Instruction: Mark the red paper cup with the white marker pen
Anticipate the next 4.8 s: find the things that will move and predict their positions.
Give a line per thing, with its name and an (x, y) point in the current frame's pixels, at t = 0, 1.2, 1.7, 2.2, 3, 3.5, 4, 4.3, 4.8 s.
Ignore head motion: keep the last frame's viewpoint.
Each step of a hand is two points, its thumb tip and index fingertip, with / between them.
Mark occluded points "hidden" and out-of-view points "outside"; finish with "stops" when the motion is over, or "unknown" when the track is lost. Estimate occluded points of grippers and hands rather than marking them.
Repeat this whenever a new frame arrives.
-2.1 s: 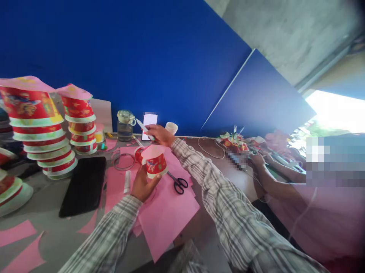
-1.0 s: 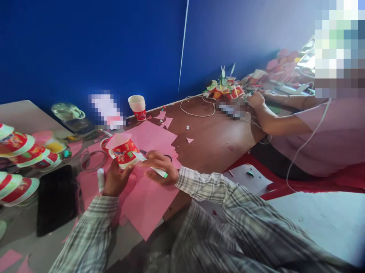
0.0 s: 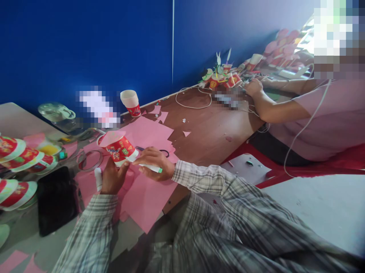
right hand: (143, 167)/(136, 165) (146, 167)/(151, 167) (145, 164)/(142, 166) (148, 162)/(155, 164) (144, 161)/(138, 158) (145, 161)/(144, 164) (145, 161)/(143, 163) (145, 161)/(146, 164) (145, 162)/(142, 165)

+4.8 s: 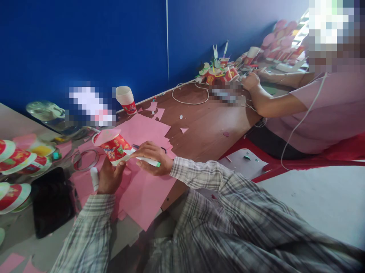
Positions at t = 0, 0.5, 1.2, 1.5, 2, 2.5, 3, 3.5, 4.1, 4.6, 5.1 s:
right hand: (141, 161)/(138, 163) (141, 160)/(142, 163) (140, 161)/(135, 161) (142, 160)/(136, 159) (141, 162)/(146, 164) (140, 163)/(142, 165) (141, 162)/(143, 164) (140, 162)/(137, 163) (139, 163)/(141, 165) (140, 162)/(140, 163) (139, 162)/(136, 162)

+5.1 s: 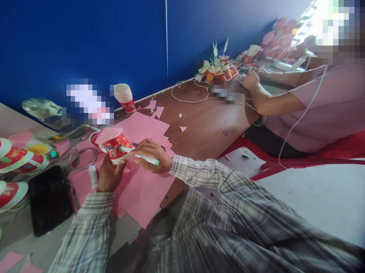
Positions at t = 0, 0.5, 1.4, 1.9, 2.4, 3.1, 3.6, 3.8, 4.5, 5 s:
white marker pen: (143, 157) (143, 157) (143, 156) (143, 157) (145, 146) (142, 148) (142, 148) (140, 150) (140, 150) (141, 163)
left hand: (124, 159)/(119, 153) (125, 159)/(119, 153) (125, 159)/(119, 151) (124, 159)/(118, 152) (117, 159)/(121, 158) (116, 162)/(121, 154) (117, 159)/(121, 156) (116, 158)/(122, 155) (123, 157)/(119, 152) (125, 157)/(118, 152)
right hand: (138, 160)/(135, 161) (140, 159)/(140, 160) (139, 158)/(138, 160) (142, 159)/(141, 160) (143, 153)/(136, 154) (138, 157)/(130, 150) (142, 159)/(138, 159) (143, 161)/(144, 164) (137, 160)/(132, 159) (134, 170)/(134, 167)

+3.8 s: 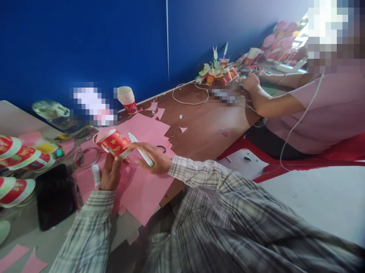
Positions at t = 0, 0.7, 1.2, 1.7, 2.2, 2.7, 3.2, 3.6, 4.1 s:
white marker pen: (141, 149) (141, 150) (141, 161) (140, 160) (140, 159) (142, 157) (143, 148) (141, 152) (142, 156)
left hand: (118, 157)/(123, 155) (125, 156)/(120, 151) stops
right hand: (143, 160)/(144, 163) (138, 159)/(133, 158) (134, 167)/(135, 165) (138, 162)/(141, 166) (138, 162)/(137, 166) (139, 159)/(144, 165) (141, 154)/(144, 163) (139, 159)/(130, 156) (139, 160)/(141, 164)

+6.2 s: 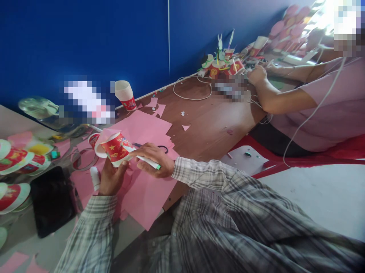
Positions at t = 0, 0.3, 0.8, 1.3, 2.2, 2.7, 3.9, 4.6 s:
white marker pen: (145, 159) (145, 158) (144, 160) (144, 160) (143, 162) (146, 151) (149, 166) (147, 164)
right hand: (148, 160)/(146, 165) (140, 163)/(136, 163) (143, 163)/(147, 168) (142, 165)/(150, 167) (140, 165)/(140, 170) (143, 158)/(142, 162) (141, 169)/(147, 171) (140, 167)/(145, 170)

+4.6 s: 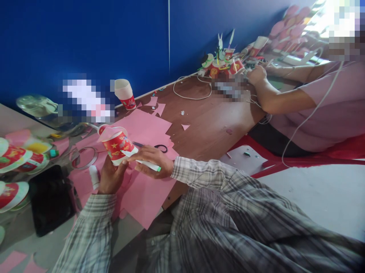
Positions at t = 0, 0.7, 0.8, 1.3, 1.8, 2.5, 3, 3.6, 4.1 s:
white marker pen: (147, 163) (148, 162) (148, 162) (149, 161) (149, 160) (149, 162) (148, 145) (144, 147) (144, 148)
right hand: (140, 165)/(145, 169) (141, 165)/(145, 167) (142, 164)/(148, 167) (140, 163)/(143, 167) (140, 161)/(144, 165) (142, 162)/(144, 165) (145, 151)/(139, 151) (142, 156)/(137, 157) (141, 157)/(140, 161)

